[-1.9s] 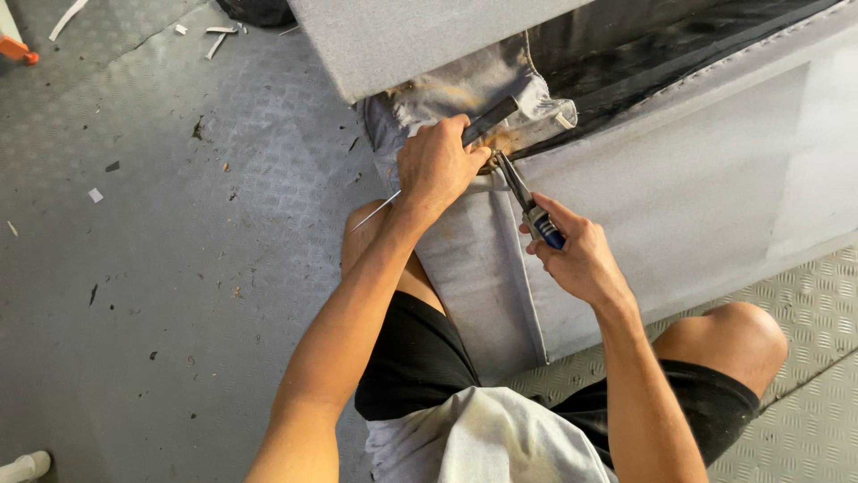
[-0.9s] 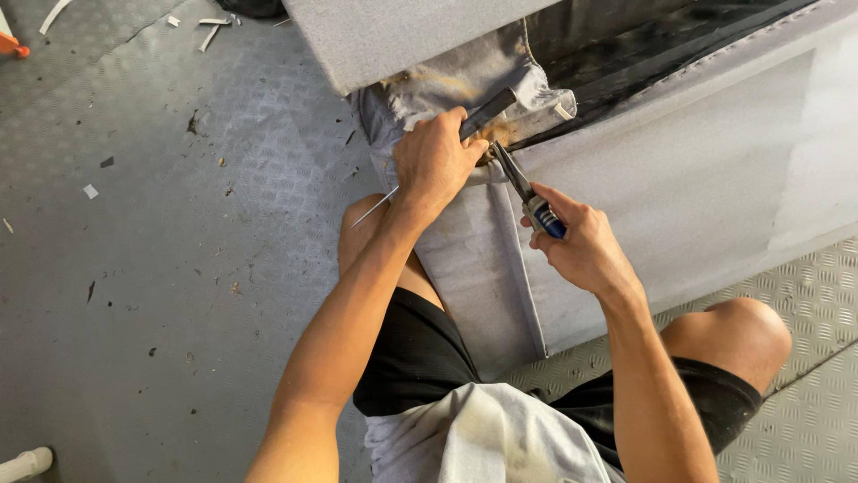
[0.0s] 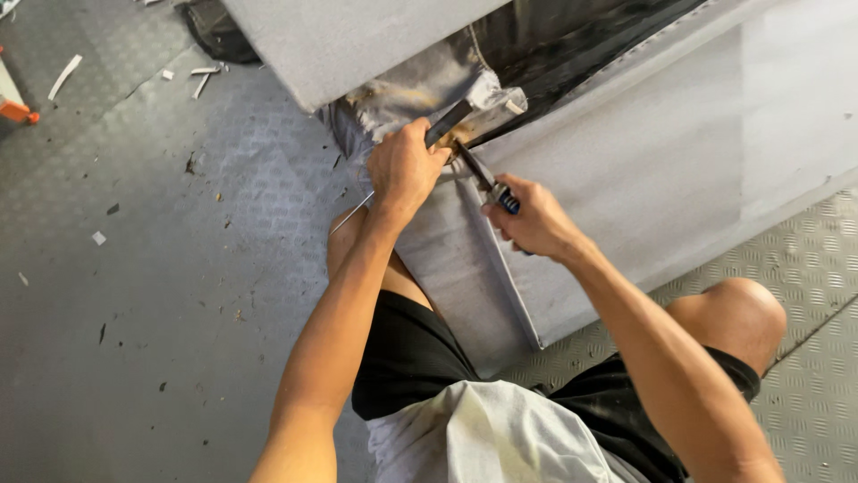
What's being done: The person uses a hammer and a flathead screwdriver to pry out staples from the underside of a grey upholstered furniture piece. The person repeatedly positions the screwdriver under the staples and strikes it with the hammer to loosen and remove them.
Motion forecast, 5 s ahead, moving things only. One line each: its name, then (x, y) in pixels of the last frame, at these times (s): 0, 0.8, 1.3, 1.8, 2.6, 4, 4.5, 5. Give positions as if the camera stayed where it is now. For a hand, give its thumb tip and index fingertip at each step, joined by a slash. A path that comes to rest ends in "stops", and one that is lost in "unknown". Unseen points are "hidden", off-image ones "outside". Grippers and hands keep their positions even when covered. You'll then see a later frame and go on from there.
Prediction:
black-handled flathead screwdriver: (433, 134) (447, 149) (461, 191) (467, 208) outside outside outside outside
blue-handled needle-nose pliers: (496, 189) (570, 267) (565, 269) (560, 258) (554, 258) outside hidden hidden
left hand: (447, 152)/(431, 143) (462, 157)/(453, 139) (481, 179)/(482, 165) (488, 193)/(487, 165) outside outside outside outside
right hand: (484, 212)/(484, 188) (553, 273)/(557, 251) (551, 279)/(557, 257) (554, 280)/(562, 255) (546, 278)/(558, 252) outside outside outside

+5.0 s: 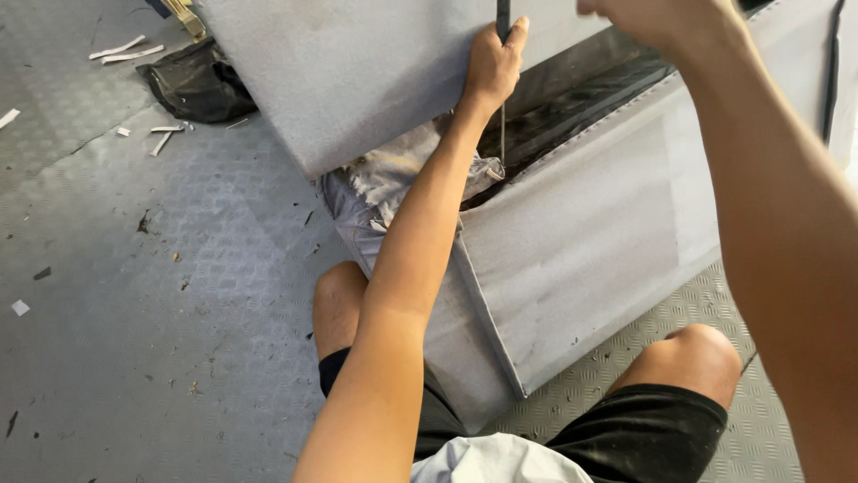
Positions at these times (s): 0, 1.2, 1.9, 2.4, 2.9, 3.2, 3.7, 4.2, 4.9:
black-handled flathead screwdriver: (503, 40) (455, 158) (460, 182) (459, 185) (459, 182) (453, 189) (476, 208) (496, 65) (502, 87)
blue-handled needle-nose pliers: hidden (555, 252) (518, 217) (517, 216) (575, 244) (584, 297) (564, 295) (565, 288) (581, 282)
left hand: (526, 21)/(516, 54) (509, 155)/(490, 145) (484, 195)/(460, 172) (487, 196)/(466, 175) (492, 195)/(466, 174) (488, 194)/(477, 170) (497, 196)/(497, 191) (528, 34)/(509, 79) (533, 64)/(518, 105)
right hand: (590, 25)/(598, 25) (547, 273)/(554, 237) (516, 237)/(523, 204) (519, 239)/(526, 201) (572, 241)/(563, 226) (566, 300)/(571, 296) (546, 302)/(565, 290) (548, 297)/(572, 286) (563, 291)/(585, 276)

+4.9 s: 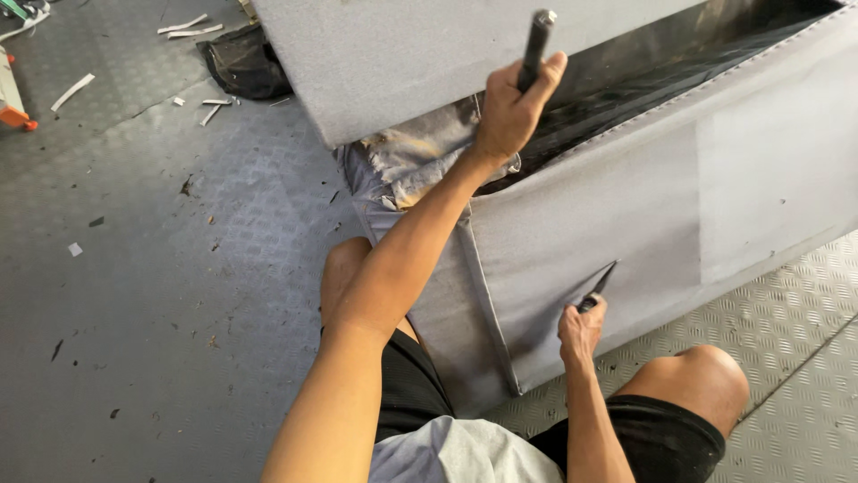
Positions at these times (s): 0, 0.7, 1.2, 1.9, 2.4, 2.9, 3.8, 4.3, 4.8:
black-handled flathead screwdriver: (526, 83) (538, 77) (530, 58) (533, 47) (526, 52) (520, 55) (514, 61) (504, 71) (495, 80)
blue-handled needle-nose pliers: (591, 297) (678, 13) (632, 16) (557, 221) (550, 216) (558, 196) (537, 179) (527, 181) (540, 215)
left hand: (557, 64)/(540, 103) (573, 64)/(549, 103) (552, 31)/(534, 68) (559, 12)/(538, 20) (546, 19)/(521, 28) (542, 28)/(517, 31) (532, 32)/(513, 40) unknown
right hand: (572, 302)/(596, 291) (641, 66)/outside (619, 85)/outside (551, 250)/(561, 192) (544, 239)/(552, 200) (561, 219)/(556, 178) (550, 209)/(556, 177) (561, 209)/(569, 179) (553, 239)/(557, 207)

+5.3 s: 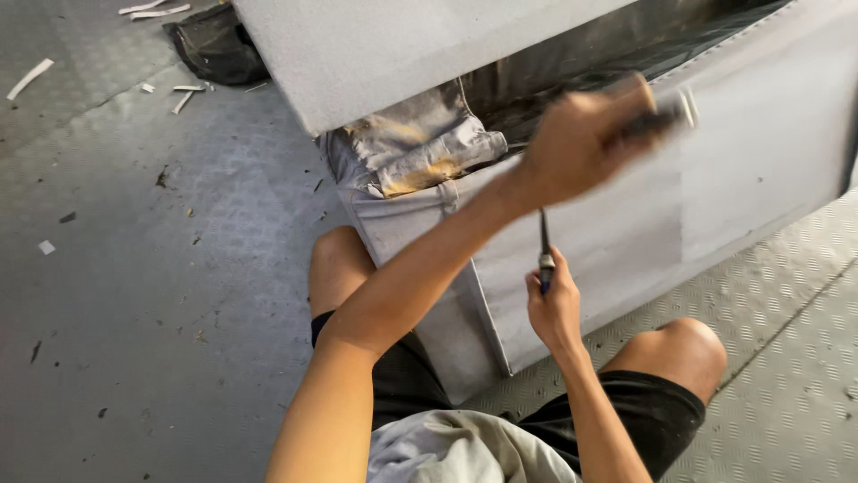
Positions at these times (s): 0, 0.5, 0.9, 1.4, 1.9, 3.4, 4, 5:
black-handled flathead screwdriver: (603, 137) (555, 243) (557, 243) (565, 239) (573, 238) (561, 236) (577, 227) (585, 211)
blue-handled needle-nose pliers: (546, 262) (579, 301) (575, 301) (571, 301) (705, 357) (607, 310) (633, 310) (699, 330)
left hand: (646, 136)/(642, 114) (583, 271)/(565, 263) (587, 264)/(569, 261) (596, 265)/(589, 256) (609, 257)/(598, 249) (586, 251)/(571, 249) (611, 240)/(595, 237) (627, 210)/(615, 215)
right hand: (534, 276)/(552, 250) (562, 311)/(571, 295) (557, 305)/(565, 295) (552, 305)/(564, 287) (621, 323)/(708, 310) (574, 321)/(629, 294) (596, 319)/(667, 292) (629, 305)/(711, 250)

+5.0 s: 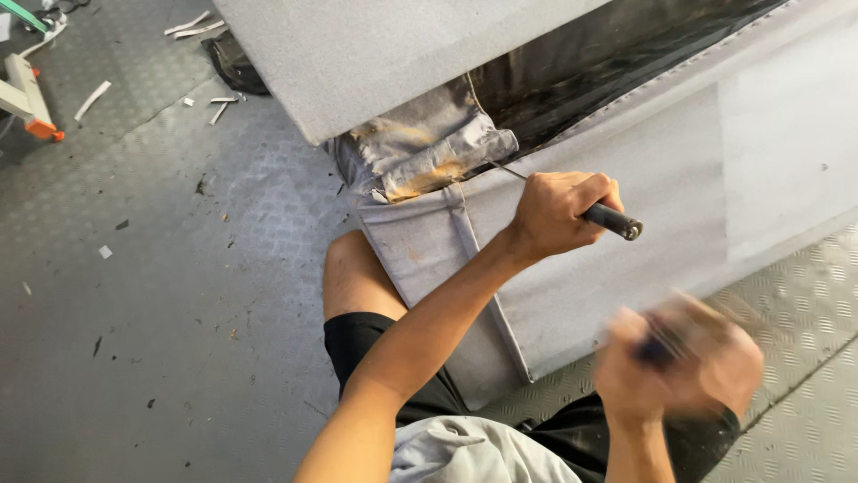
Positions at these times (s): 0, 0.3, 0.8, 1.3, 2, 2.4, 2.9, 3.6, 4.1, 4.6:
black-handled flathead screwdriver: (574, 204) (575, 222) (546, 240) (563, 240) (563, 237) (516, 221) (550, 233) (557, 233) (549, 236) (526, 240)
blue-handled needle-nose pliers: (677, 335) (658, 343) (655, 344) (690, 360) (618, 324) (629, 332) (641, 335) (638, 338) (603, 323) (604, 322)
left hand: (620, 201)/(605, 208) (618, 223)/(603, 226) (581, 262)/(564, 263) (607, 253)/(587, 252) (603, 249)/(586, 244) (536, 246)/(527, 249) (572, 254)/(558, 258) (594, 243)/(574, 248) (594, 262)/(570, 259) (543, 258)/(532, 264)
right hand: (607, 306)/(688, 245) (598, 317)/(683, 274) (610, 342)/(700, 321) (634, 355)/(744, 358) (580, 331)/(660, 290) (588, 340)/(668, 309) (594, 341)/(681, 313) (596, 344)/(680, 318) (579, 340)/(635, 313) (574, 340)/(638, 296)

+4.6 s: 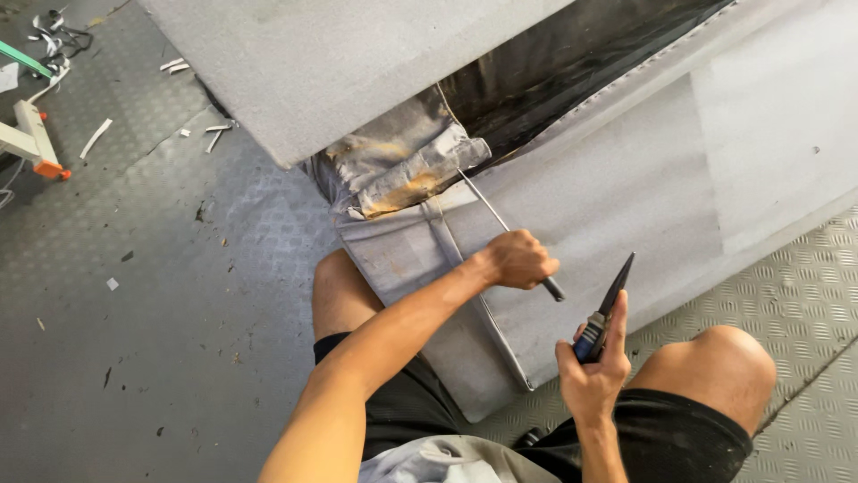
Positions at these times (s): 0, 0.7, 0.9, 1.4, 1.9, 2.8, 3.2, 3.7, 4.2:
black-handled flathead screwdriver: (517, 243) (529, 245) (528, 242) (530, 244) (526, 241) (502, 218) (396, 166) (393, 173) (392, 174)
blue-handled needle-nose pliers: (597, 323) (616, 327) (611, 325) (613, 326) (585, 316) (618, 314) (490, 227) (490, 222) (479, 226)
left hand: (535, 260)/(525, 266) (547, 270)/(539, 272) (547, 262)/(537, 267) (553, 262)/(540, 269) (551, 262)/(537, 268) (527, 207)/(514, 216) (455, 181)/(417, 167) stops
right hand: (567, 344)/(629, 295) (575, 338)/(651, 303) (571, 339)/(646, 302) (575, 334)/(650, 301) (556, 338)/(624, 295) (586, 321)/(612, 294) (487, 260)/(489, 221) (491, 250)/(483, 213) (480, 235)/(467, 216)

